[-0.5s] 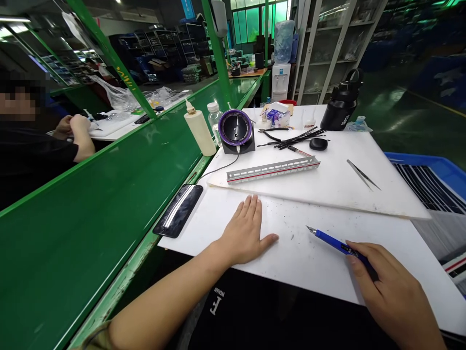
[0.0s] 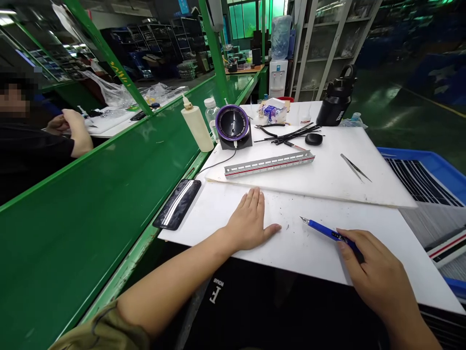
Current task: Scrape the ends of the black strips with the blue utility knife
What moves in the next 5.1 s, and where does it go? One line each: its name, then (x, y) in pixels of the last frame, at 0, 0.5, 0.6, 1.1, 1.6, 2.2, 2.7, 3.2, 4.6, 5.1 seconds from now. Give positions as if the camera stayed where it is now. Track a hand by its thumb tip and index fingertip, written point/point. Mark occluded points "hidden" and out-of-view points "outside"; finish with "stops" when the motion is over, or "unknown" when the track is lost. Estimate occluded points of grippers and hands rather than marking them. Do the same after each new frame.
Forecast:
blue utility knife: (330, 233) (329, 233) (329, 233) (335, 230) (339, 229) (342, 229) (340, 226) (341, 228) (337, 230) (337, 232)
left hand: (281, 227)/(262, 194) (283, 230)/(272, 197) (284, 232)/(277, 198) (287, 238)/(278, 198) (300, 244)/(289, 203) (310, 245)/(306, 204) (321, 306)/(333, 247) (287, 294)/(294, 295) unknown
right hand: (340, 244)/(335, 232) (340, 243)/(334, 231) (340, 242)/(335, 232) (347, 241)/(341, 230) (351, 240)/(345, 230) (355, 239)/(348, 229) (356, 239)/(347, 229) (354, 240)/(347, 230) (351, 241)/(343, 233) (349, 243)/(342, 234)

